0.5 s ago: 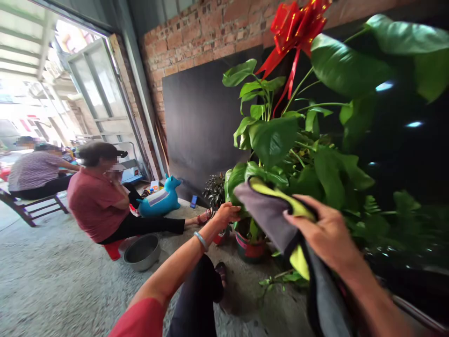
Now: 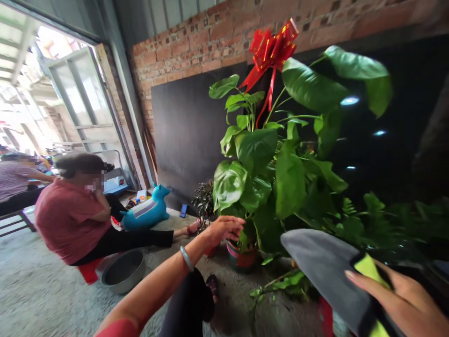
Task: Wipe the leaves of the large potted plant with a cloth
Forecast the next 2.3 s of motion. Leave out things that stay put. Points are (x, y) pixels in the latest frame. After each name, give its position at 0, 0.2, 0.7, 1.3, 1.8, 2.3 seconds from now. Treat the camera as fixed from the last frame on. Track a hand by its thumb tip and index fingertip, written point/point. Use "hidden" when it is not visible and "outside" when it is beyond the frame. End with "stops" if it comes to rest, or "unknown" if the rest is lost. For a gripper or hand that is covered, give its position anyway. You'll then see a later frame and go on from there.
gray and yellow cloth: (294, 252) (302, 255) (322, 261) (344, 200) (357, 159) (385, 205)
left hand: (243, 222)/(243, 222) (271, 216)/(273, 208) (306, 222)/(313, 218) (264, 263)/(270, 243) (226, 300)/(227, 274) (229, 297)/(228, 274)

